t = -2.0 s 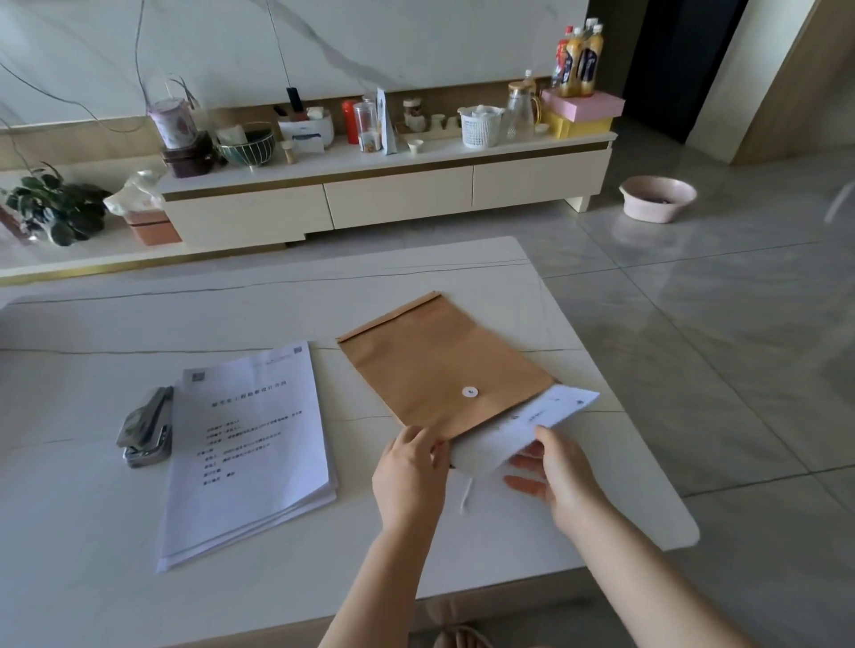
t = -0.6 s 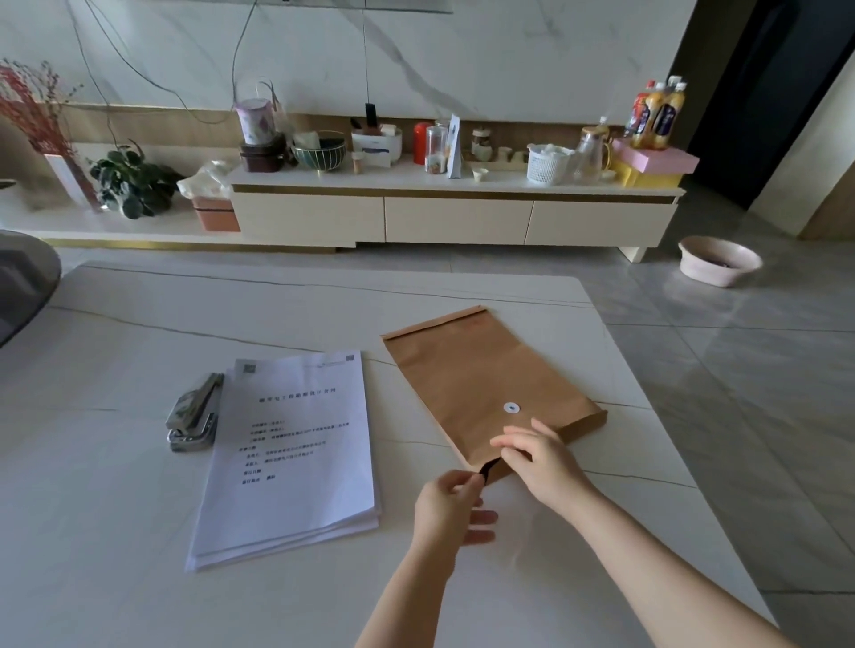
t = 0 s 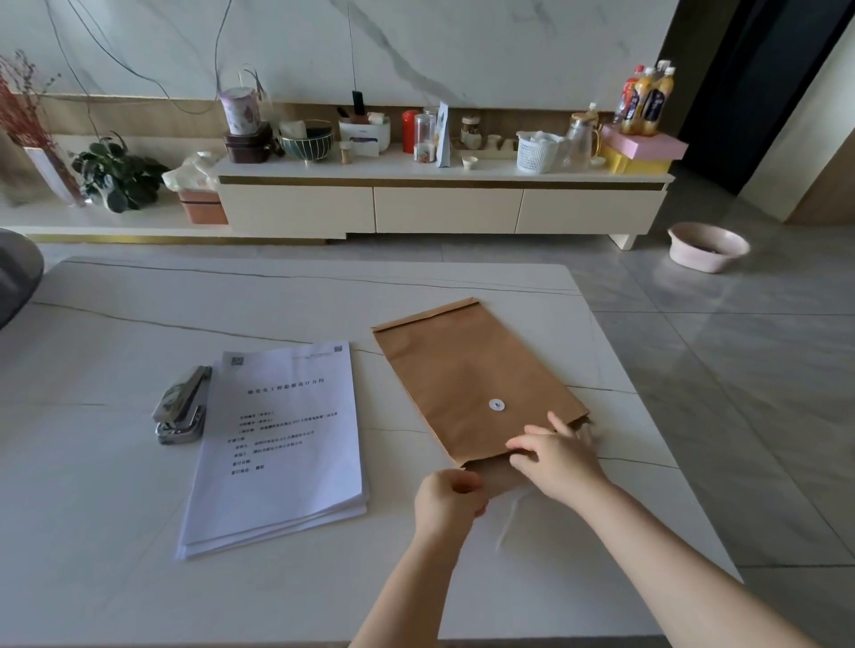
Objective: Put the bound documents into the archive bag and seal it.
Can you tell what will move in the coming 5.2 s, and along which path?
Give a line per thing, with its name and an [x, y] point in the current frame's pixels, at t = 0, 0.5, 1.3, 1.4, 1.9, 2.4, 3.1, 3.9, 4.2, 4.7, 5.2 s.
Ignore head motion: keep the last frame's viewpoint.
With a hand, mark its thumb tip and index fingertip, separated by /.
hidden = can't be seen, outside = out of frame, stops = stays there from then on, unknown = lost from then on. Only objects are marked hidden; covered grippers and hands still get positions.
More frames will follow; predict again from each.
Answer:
brown kraft archive envelope: [477, 382] [482, 382] [482, 382] [482, 382] [482, 382] [482, 382] [482, 382] [476, 377] [480, 377] [490, 366] [478, 375]
stapled white printed document: [278, 438] [278, 438] [317, 428] [327, 423] [347, 412] [414, 415] [577, 463] [601, 487] [632, 507] [609, 539] [594, 471]
left hand: [479, 505]/[488, 494] [365, 477]/[370, 460] [288, 496]/[287, 473] [286, 494]/[278, 462] [254, 408]/[250, 414] [376, 387]/[365, 407] [417, 423]/[416, 403] [466, 472]/[464, 453] [458, 447]/[449, 453] [456, 419]/[461, 429] [459, 442]/[466, 452]
right hand: [512, 451]/[501, 440] [444, 435]/[439, 419] [383, 437]/[386, 444] [399, 426]/[394, 431] [425, 455]/[440, 432] [523, 388]/[577, 271] [657, 507]/[646, 502] [685, 547]/[685, 535] [721, 533]/[716, 538] [739, 590]/[719, 565] [689, 522]/[686, 502]

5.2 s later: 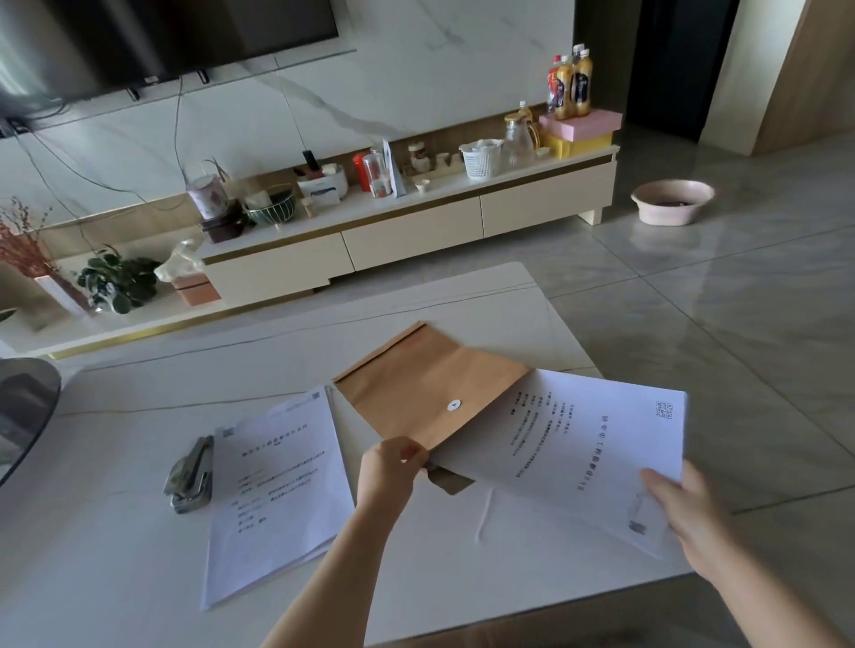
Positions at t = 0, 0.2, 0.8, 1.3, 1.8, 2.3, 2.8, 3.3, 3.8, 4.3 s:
stapled white printed document: [568, 448] [527, 453] [481, 440] [472, 423] stops
stapled white printed document: [274, 488] [274, 488] [274, 488] [274, 488] [274, 488] [284, 484] [308, 467] [290, 461] [340, 458] [484, 440]
left hand: [420, 451]/[426, 459] [421, 453]/[427, 459] [414, 457]/[420, 461] [406, 453]/[413, 455] [305, 486]/[309, 473] [253, 540]/[228, 518] [250, 551]/[218, 528] [195, 480]/[208, 472] [266, 417]/[278, 433] [357, 398]/[359, 382]
right hand: [640, 476]/[637, 458] [582, 470]/[574, 454] [494, 438]/[494, 438] [465, 432]/[455, 425] [382, 462]/[375, 454] [328, 487]/[345, 483] [364, 449]/[358, 447] [346, 463]/[364, 450] [398, 405]/[412, 312] [558, 438]/[550, 432]

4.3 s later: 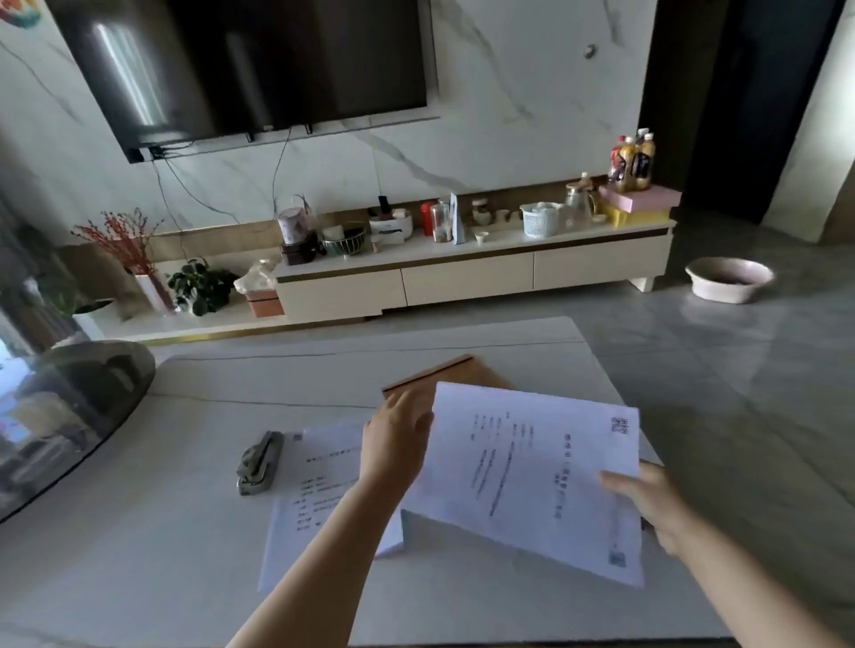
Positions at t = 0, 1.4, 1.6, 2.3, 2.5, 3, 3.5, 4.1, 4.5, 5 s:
brown kraft archive envelope: [461, 375] [469, 412] [468, 411] [459, 416] [460, 415] [457, 422] [454, 417] stops
stapled white printed document: [528, 470] [595, 552] [591, 541] [579, 489] [574, 487] [512, 487] [485, 476] [518, 470] stops
stapled white printed document: [321, 497] [321, 497] [321, 497] [321, 497] [321, 497] [321, 497] [321, 497] [321, 497] [305, 491] [316, 499]
left hand: [426, 410]/[427, 397] [438, 465]/[446, 467] [435, 460]/[437, 465] [425, 466]/[431, 469] [435, 467]/[439, 469] [440, 477]/[444, 480] [438, 475]/[441, 477] [294, 498]/[298, 483] [268, 525]/[259, 506] [270, 530]/[278, 533]
right hand: [598, 478]/[591, 471] [668, 543]/[656, 533] [673, 544]/[663, 535] [651, 504]/[647, 491] [639, 509]/[634, 497] [529, 497]/[522, 490] [489, 476]/[478, 461] [401, 494]/[393, 485] [373, 492]/[373, 487] [381, 494]/[381, 493]

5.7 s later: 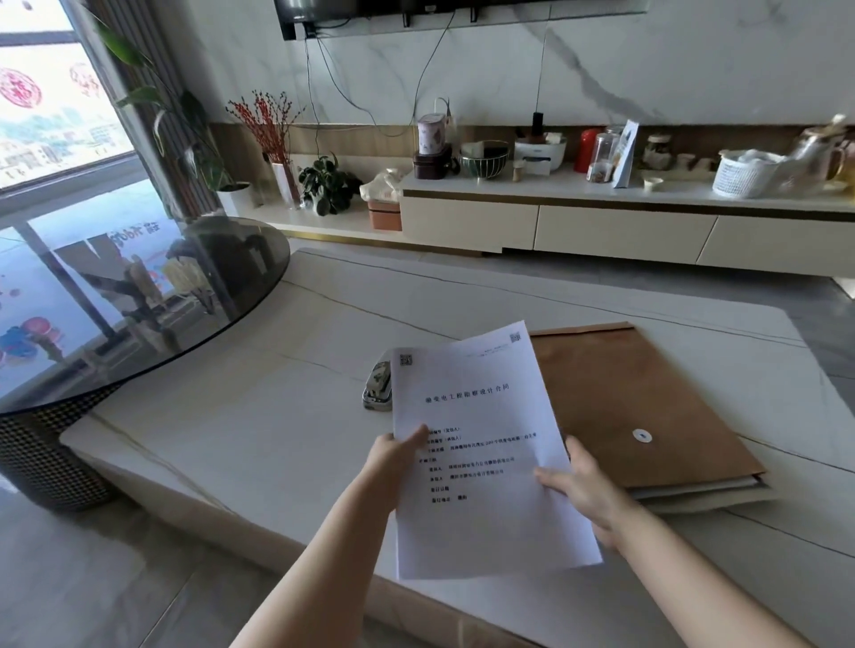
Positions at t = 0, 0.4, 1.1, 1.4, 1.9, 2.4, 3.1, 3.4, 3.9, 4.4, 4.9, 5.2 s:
brown kraft archive envelope: [633, 408] [633, 408] [633, 408] [633, 408] [631, 407] [645, 397] [676, 403] [669, 412] [660, 418] [647, 424] [630, 424] [605, 409]
stapled white printed document: [481, 452] [524, 449] [725, 515] [762, 555] [833, 578] [827, 554] outside [786, 551] [741, 535] [721, 528] [682, 511] [651, 495]
left hand: [429, 430]/[420, 442] [473, 401]/[479, 401] [622, 422]/[591, 374] [594, 473]/[578, 457] [609, 482]/[590, 468] [621, 459]/[618, 464] [639, 456]/[644, 463] [640, 482]/[643, 490] [639, 485]/[641, 492] [629, 505]/[628, 521] [615, 503]/[615, 515] [592, 489]/[590, 500]
right hand: [535, 473]/[533, 445] [610, 427]/[655, 377] [835, 575]/[820, 565] outside outside outside outside outside [783, 576]/[779, 583] [757, 543]/[744, 540] [712, 506]/[715, 511] [673, 488]/[675, 491]

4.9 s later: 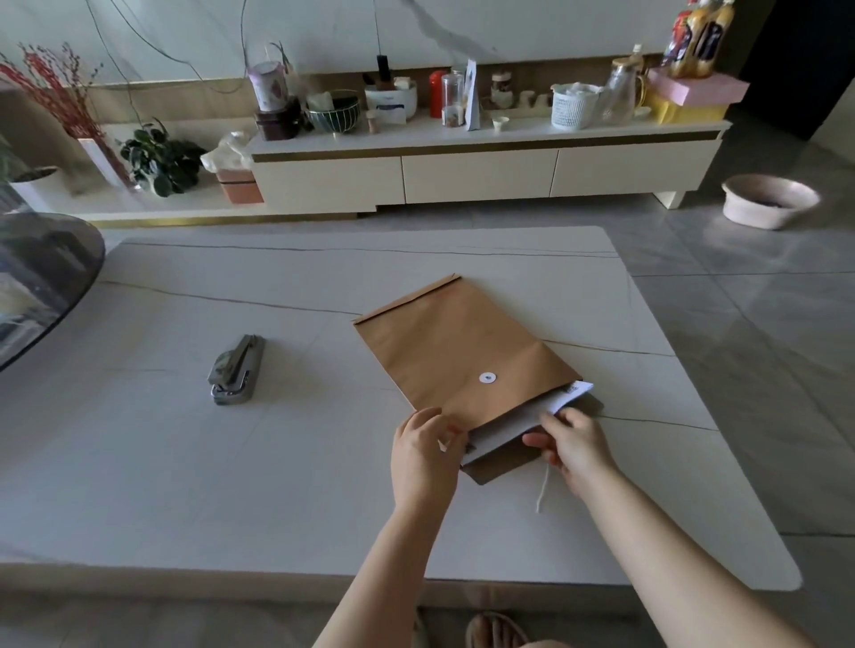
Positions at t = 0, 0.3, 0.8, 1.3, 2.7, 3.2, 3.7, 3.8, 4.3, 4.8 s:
brown kraft archive envelope: [465, 358] [433, 342] [424, 365] [418, 353] [516, 533] [533, 605] [489, 528] [501, 523] [501, 414] [442, 356]
stapled white printed document: [518, 422] [496, 416] [492, 427] [483, 421] [534, 189] hidden hidden hidden hidden hidden
left hand: [459, 433]/[459, 443] [438, 426]/[437, 436] [448, 467]/[423, 414] [420, 445]/[410, 411] [401, 254]/[397, 266] [365, 311]/[334, 294] [348, 279]/[340, 266] [301, 211]/[346, 253] [376, 259]/[368, 263] [373, 309]/[357, 292]
right hand: [540, 411]/[540, 416] [512, 405]/[511, 407] [544, 403]/[563, 378] [515, 413]/[537, 375] [609, 227]/[625, 174] [566, 274]/[584, 241] [555, 280]/[566, 266] [555, 274]/[565, 258] [577, 221]/[560, 246] [484, 280]/[475, 266]

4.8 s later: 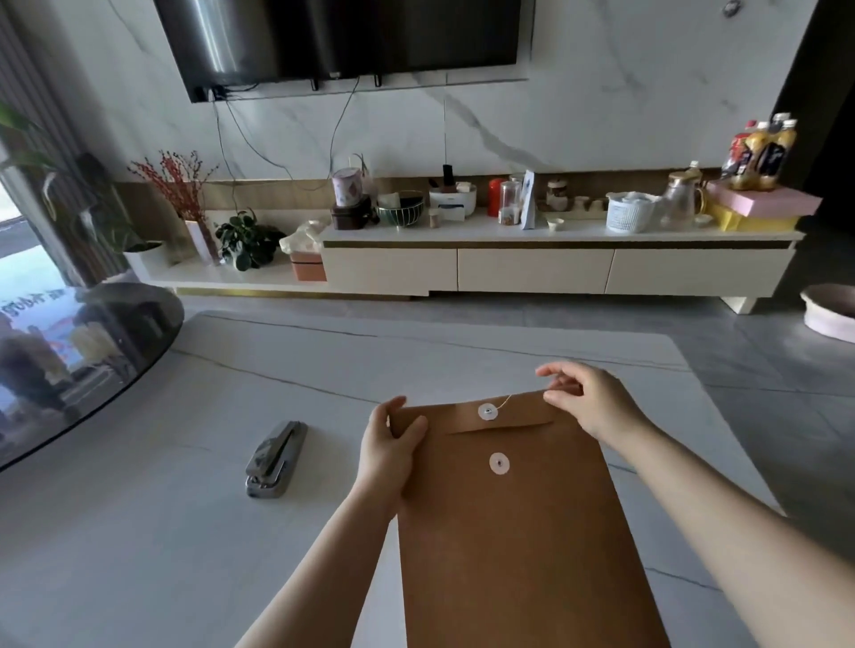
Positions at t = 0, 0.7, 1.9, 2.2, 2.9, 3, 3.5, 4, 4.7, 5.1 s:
brown kraft archive envelope: [510, 524] [502, 555] [503, 565] [498, 569] stops
left hand: [423, 416]/[408, 395] [464, 478]/[471, 457] [462, 479]/[470, 455] [467, 483]/[473, 481] [470, 489]/[471, 486] [472, 491]/[472, 486] [476, 491]/[470, 484] [476, 493]/[477, 489] stops
right hand: [545, 395]/[535, 378] [489, 456]/[481, 449] [487, 476]/[485, 482] [492, 506]/[489, 507] [496, 520]/[482, 514] [499, 517]/[482, 514] [510, 501]/[507, 503] [498, 500]/[500, 503] [491, 489]/[504, 499] [495, 501]/[506, 506]

